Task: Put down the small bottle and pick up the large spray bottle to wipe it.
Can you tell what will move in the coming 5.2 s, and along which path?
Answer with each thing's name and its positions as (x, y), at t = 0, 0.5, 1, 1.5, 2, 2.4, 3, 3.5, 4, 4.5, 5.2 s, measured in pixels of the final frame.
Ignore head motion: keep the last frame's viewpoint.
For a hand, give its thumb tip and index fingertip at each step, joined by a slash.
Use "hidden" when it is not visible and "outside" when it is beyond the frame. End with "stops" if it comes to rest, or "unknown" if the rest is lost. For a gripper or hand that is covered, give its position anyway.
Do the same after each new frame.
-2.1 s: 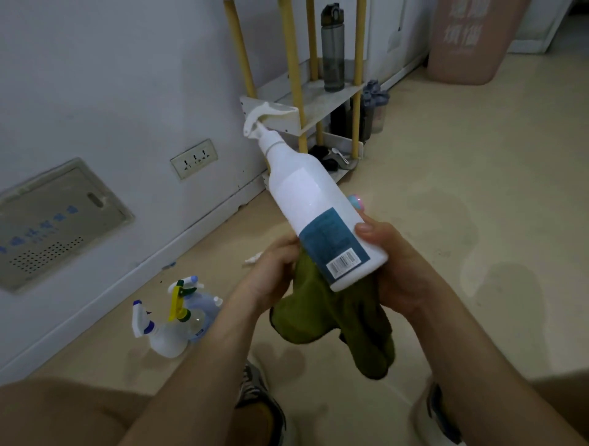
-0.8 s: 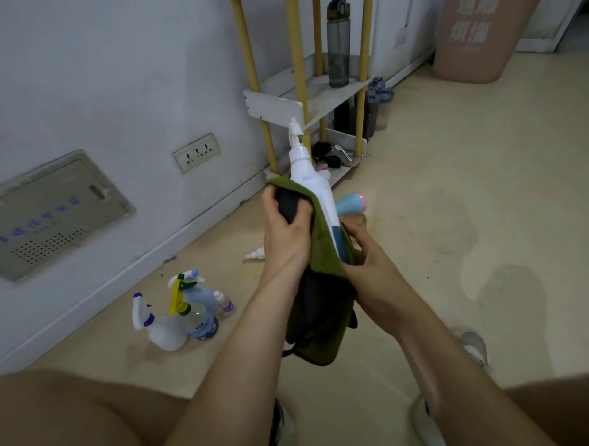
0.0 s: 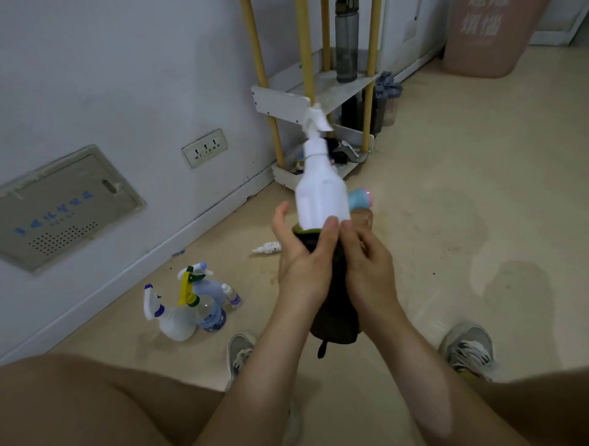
large white spray bottle with teal label: (323, 207) (347, 229) (329, 230) (331, 216) (305, 242) (317, 214) (326, 212) (295, 227) (309, 220) (315, 204) (379, 232)
green and black cloth: (333, 290) (352, 317) (321, 313) (317, 285) (320, 301) (325, 278) (326, 270) (304, 254) (321, 248) (360, 303) (302, 317)
left hand: (329, 216)/(299, 205) (345, 232)/(319, 201) (332, 200)/(322, 212) (314, 186)/(301, 180) (322, 224)/(286, 204) (345, 214)/(301, 174) (341, 197)/(313, 173) (290, 169)/(252, 157) (303, 178)/(297, 163) (361, 253)/(349, 234) (283, 224)/(279, 200)
right hand: (347, 219)/(332, 230) (367, 217)/(333, 229) (324, 230)/(320, 227) (319, 237)/(314, 231) (320, 237)/(313, 233) (329, 249)/(313, 222) (315, 260)/(312, 227) (299, 276)/(312, 219) (367, 217)/(334, 239) (367, 223)/(334, 226) (359, 204)/(379, 188)

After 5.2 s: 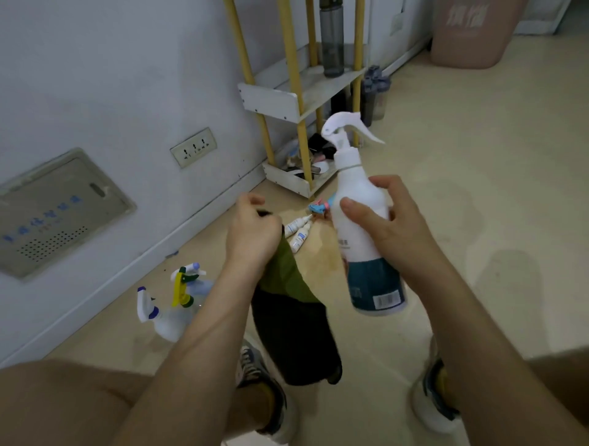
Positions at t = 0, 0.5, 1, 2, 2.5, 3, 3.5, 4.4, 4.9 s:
large white spray bottle with teal label: (364, 225) (326, 261) (334, 258) (320, 274) (335, 272) (348, 277) (369, 265) (361, 254) (376, 202)
green and black cloth: (293, 313) (332, 217) (309, 276) (271, 250) (267, 281) (277, 278) (267, 272) (280, 238) (368, 300)
left hand: (271, 221)/(266, 197) (345, 206)/(341, 197) (327, 184)/(334, 215) (232, 174)/(244, 177) (294, 175)/(278, 203) (301, 206)/(291, 206) (313, 222)/(318, 194) (253, 171)/(275, 182) (378, 240)/(363, 220)
right hand: (343, 198)/(362, 182) (337, 197)/(313, 208) (339, 199)/(326, 212) (307, 245)/(295, 221) (298, 263)/(297, 224) (310, 260)/(307, 223) (334, 269)/(323, 245) (327, 224)/(323, 218) (384, 164)/(376, 173)

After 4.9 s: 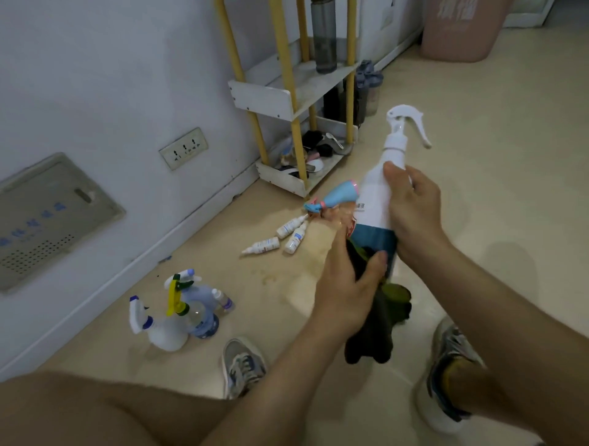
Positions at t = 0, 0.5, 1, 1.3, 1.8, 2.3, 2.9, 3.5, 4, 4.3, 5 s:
large white spray bottle with teal label: (379, 204) (345, 193) (316, 240) (345, 208) (316, 210) (280, 212) (289, 212) (271, 187) (303, 203) (291, 195) (280, 210)
green and black cloth: (375, 308) (342, 334) (293, 237) (345, 254) (307, 297) (304, 309) (337, 230) (294, 291) (318, 295) (318, 248) (302, 282)
left hand: (385, 245)/(367, 223) (357, 209)/(347, 207) (302, 160)/(295, 170) (356, 231)/(326, 201) (302, 206)/(325, 223) (293, 215)/(293, 228) (287, 218)/(294, 220) (278, 196)/(266, 199) (303, 215)/(296, 213) (308, 218)/(282, 204) (297, 241)/(259, 206)
right hand: (387, 164)/(379, 174) (373, 167)/(348, 184) (322, 200)/(303, 221) (358, 183)/(340, 199) (312, 197)/(308, 204) (298, 209)/(281, 228) (280, 208)/(269, 195) (286, 223)/(290, 199) (305, 169)/(304, 184) (310, 186)/(311, 166) (283, 214)/(275, 179)

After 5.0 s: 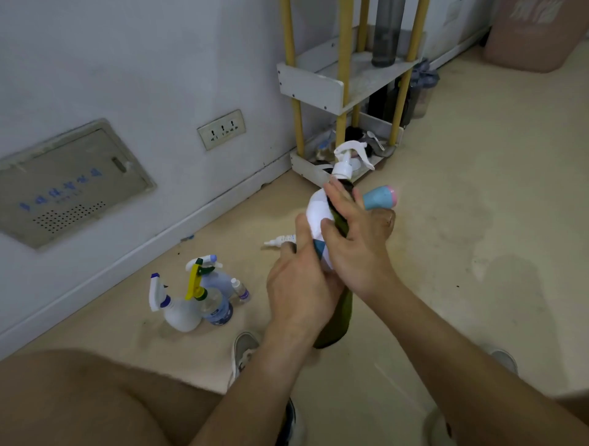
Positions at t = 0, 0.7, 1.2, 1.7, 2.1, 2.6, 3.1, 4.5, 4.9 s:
large white spray bottle with teal label: (325, 216) (344, 223) (362, 176) (334, 155) (323, 166) (328, 157) (344, 142) (278, 171) (245, 154)
green and black cloth: (338, 299) (353, 298) (338, 305) (358, 290) (334, 270) (340, 285) (339, 295) (314, 176) (273, 199)
left hand: (338, 253)/(302, 208) (354, 249)/(313, 213) (363, 204)/(338, 183) (374, 177)/(320, 140) (352, 181)/(311, 147) (359, 153)/(317, 131) (367, 140)/(353, 110) (268, 93)/(280, 106) (234, 93)/(235, 104)
right hand: (328, 221)/(324, 181) (359, 197)/(365, 175) (357, 208)/(336, 212) (362, 200)/(353, 203) (350, 213)/(351, 193) (348, 170)/(328, 184) (357, 177)/(344, 188) (260, 51)/(266, 26) (245, 103)/(240, 119)

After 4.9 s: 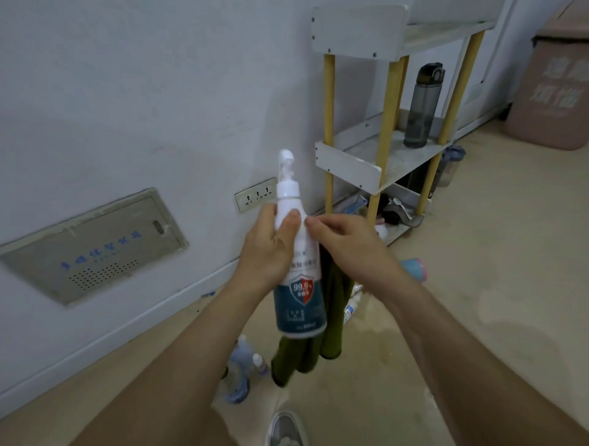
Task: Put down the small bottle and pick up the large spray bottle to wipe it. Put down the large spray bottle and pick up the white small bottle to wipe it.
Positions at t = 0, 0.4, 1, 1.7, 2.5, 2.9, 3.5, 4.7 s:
large white spray bottle with teal label: (296, 257) (258, 242) (269, 288) (260, 308) stops
green and black cloth: (327, 317) (329, 365) (334, 361) (338, 352) (381, 352) (380, 339) (436, 346) (426, 358)
small white bottle with blue label: (352, 305) (352, 305) (352, 305) (352, 305) (349, 305) (385, 304) (460, 254) (438, 214)
left hand: (294, 206)/(292, 212) (257, 216)/(247, 210) (272, 277)/(267, 271) (259, 313)/(248, 312) (346, 322)/(335, 321) (378, 324)/(376, 333) (421, 269)/(430, 245) (440, 212)/(449, 235)
right hand: (306, 219)/(297, 227) (322, 308)/(318, 285) (346, 327)/(343, 323) (350, 325)/(340, 326) (420, 340)/(400, 330) (390, 327)/(390, 304) (488, 265)/(447, 262) (457, 258)/(435, 238)

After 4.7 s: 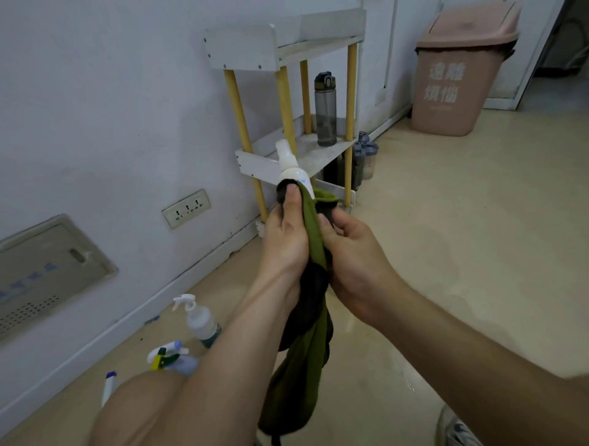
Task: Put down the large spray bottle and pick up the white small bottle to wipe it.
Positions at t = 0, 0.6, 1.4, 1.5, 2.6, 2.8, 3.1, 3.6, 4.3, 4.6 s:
green and black cloth: (306, 303) (322, 284) (306, 293) (316, 300) (320, 316) (314, 296) (275, 258) (255, 317) (250, 268) (292, 287)
small white bottle with blue label: (296, 184) (284, 185) (309, 214) (315, 207) (302, 216) (303, 221) (292, 252) (235, 258) (287, 196) (301, 193)
left hand: (292, 181)/(314, 201) (293, 186)/(302, 204) (283, 182)/(306, 195) (319, 207)/(322, 210) (300, 205)/(288, 203) (268, 204)/(298, 208) (254, 177)/(271, 193) (200, 189)/(210, 203) (204, 189)/(231, 191) (284, 205)/(299, 202)
right hand: (316, 217)/(300, 205) (325, 240)/(313, 238) (309, 244)/(320, 198) (316, 240)/(324, 209) (331, 209)/(326, 226) (333, 206)/(333, 220) (297, 250)/(281, 268) (242, 265)/(244, 222) (295, 193)/(281, 200) (302, 199)/(284, 204)

